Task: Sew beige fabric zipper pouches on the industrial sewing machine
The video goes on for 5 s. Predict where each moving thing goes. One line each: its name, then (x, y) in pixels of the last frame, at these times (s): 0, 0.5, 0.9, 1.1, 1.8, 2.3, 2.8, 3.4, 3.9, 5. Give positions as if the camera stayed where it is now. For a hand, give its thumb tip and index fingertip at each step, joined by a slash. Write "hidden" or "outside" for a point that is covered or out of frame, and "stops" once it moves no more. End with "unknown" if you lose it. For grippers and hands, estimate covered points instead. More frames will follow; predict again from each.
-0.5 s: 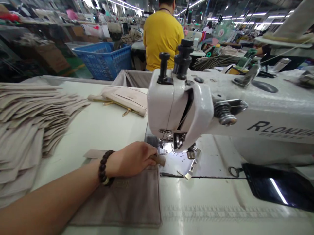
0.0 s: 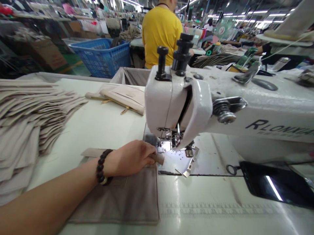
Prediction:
beige fabric zipper pouch: (120, 186) (118, 189) (113, 199) (114, 202) (133, 155) (134, 157) (133, 155) (134, 150) (135, 148) (130, 148)
left hand: (154, 158)/(152, 162) (152, 158)/(151, 158) (156, 165)/(151, 166) (155, 164)/(150, 168) (159, 133)/(161, 131) (159, 135)/(162, 131) unknown

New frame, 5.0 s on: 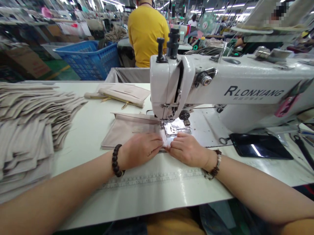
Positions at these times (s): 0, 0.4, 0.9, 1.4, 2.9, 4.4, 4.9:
beige fabric zipper pouch: (136, 131) (135, 132) (135, 131) (135, 129) (135, 118) (138, 163) (145, 163)
left hand: (162, 146)/(163, 146) (163, 147)/(164, 146) (164, 149)/(164, 146) (164, 148)/(165, 146) (157, 131)/(160, 130) (154, 174)/(159, 148) (144, 185)/(157, 173)
right hand: (168, 150)/(171, 152) (169, 147)/(175, 153) (168, 148)/(171, 151) (168, 148)/(171, 152) (166, 143)/(167, 141) (168, 143)/(170, 143) (170, 212)/(164, 191)

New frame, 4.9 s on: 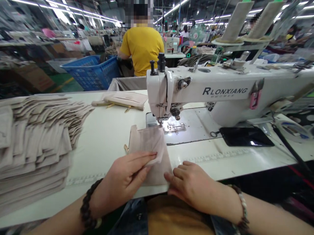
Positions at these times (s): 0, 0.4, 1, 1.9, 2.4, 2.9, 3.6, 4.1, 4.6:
beige fabric zipper pouch: (146, 151) (150, 155) (149, 154) (150, 156) (147, 152) (146, 139) (145, 123) (144, 115) (143, 113)
left hand: (146, 163)/(155, 156) (162, 180)/(170, 175) (162, 182)/(167, 176) (167, 188)/(168, 183) (159, 186)/(167, 180) (160, 160)/(164, 158) (158, 137)/(161, 136) (156, 129)/(158, 128) (150, 128)/(146, 125)
right hand: (169, 190)/(164, 175) (170, 197)/(172, 191) (173, 198)/(173, 192) (178, 188)/(172, 179) (174, 187)/(175, 190) (172, 165)/(169, 167) (163, 143)/(162, 137) (163, 140)/(163, 135) (163, 139)/(165, 137)

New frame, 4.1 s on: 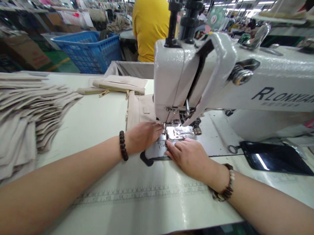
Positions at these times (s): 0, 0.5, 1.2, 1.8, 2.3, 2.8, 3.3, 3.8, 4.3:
beige fabric zipper pouch: (144, 114) (143, 111) (132, 159) (134, 144) (135, 132) (136, 132) (135, 130) (135, 126) (135, 126)
left hand: (158, 134)/(161, 132) (151, 132)/(146, 128) (158, 174)/(170, 163) (157, 157)/(166, 153) (161, 141)/(166, 140) (156, 149)/(165, 145) (157, 144)/(165, 140) (158, 141)/(164, 139) (156, 141)/(164, 138)
right hand: (167, 151)/(167, 143) (168, 151)/(170, 146) (181, 176)/(173, 166) (172, 158)/(175, 163) (171, 146)/(179, 146) (181, 149)/(191, 154) (170, 151)/(171, 142) (169, 148)/(170, 137) (170, 147)/(170, 138)

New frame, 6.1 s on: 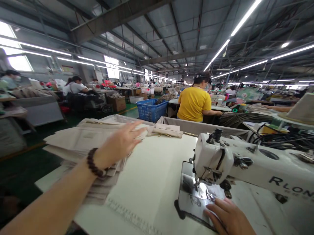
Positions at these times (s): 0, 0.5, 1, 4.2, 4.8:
beige fabric zipper pouch: (78, 138) (67, 148) (59, 147) hidden hidden
left hand: (141, 140)/(146, 131) (94, 150)/(98, 140) (89, 151)/(97, 142) outside outside
right hand: (210, 210)/(206, 213) (213, 214)/(210, 210) outside/(238, 222) unknown

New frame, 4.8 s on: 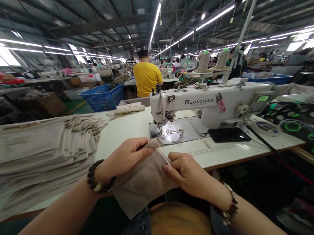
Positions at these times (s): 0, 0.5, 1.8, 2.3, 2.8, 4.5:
beige fabric zipper pouch: (142, 180) (137, 180) (142, 151) (142, 151) (144, 148) (147, 142)
left hand: (155, 149)/(154, 154) (151, 146)/(147, 151) (158, 135)/(154, 139) (158, 136)/(156, 139) (160, 132)/(158, 137) (158, 129)/(159, 128)
right hand: (164, 167)/(178, 181) (164, 169)/(174, 174) unknown

